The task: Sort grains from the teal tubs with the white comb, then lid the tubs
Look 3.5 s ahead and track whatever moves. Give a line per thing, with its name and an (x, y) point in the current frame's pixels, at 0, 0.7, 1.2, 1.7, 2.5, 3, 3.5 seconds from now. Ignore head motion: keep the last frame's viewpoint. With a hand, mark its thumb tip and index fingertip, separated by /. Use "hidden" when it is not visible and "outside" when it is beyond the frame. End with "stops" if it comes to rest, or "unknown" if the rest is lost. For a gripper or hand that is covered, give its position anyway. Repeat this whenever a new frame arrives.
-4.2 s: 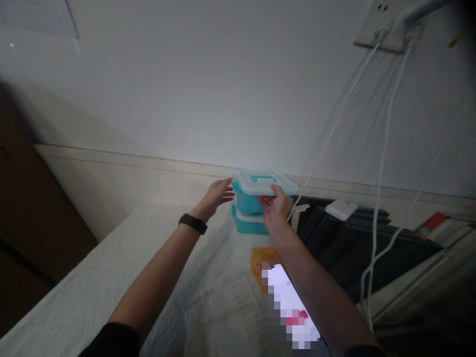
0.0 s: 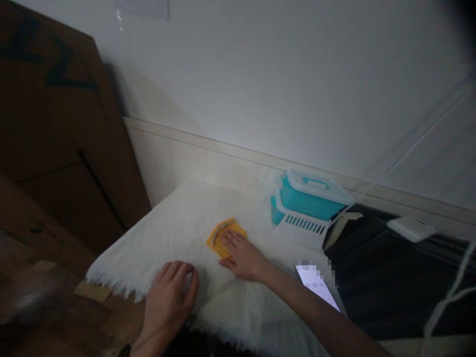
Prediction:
yellow cloth: (225, 237) (201, 226) (185, 218) (182, 241) (173, 307) (244, 204) (236, 230)
left hand: (194, 270)/(195, 274) (170, 280)/(176, 259) (157, 255)/(157, 239) (159, 246)/(157, 236) (170, 245)/(170, 230) stops
right hand: (219, 260)/(218, 238) (202, 185)/(203, 186) (178, 234)/(169, 229) unknown

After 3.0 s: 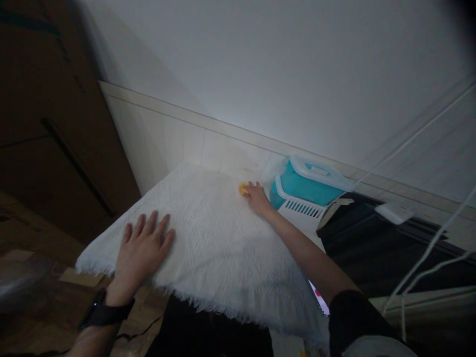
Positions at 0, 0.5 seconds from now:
yellow cloth: (245, 189) (239, 216)
right hand: (246, 191)/(243, 185) (240, 229)/(230, 217)

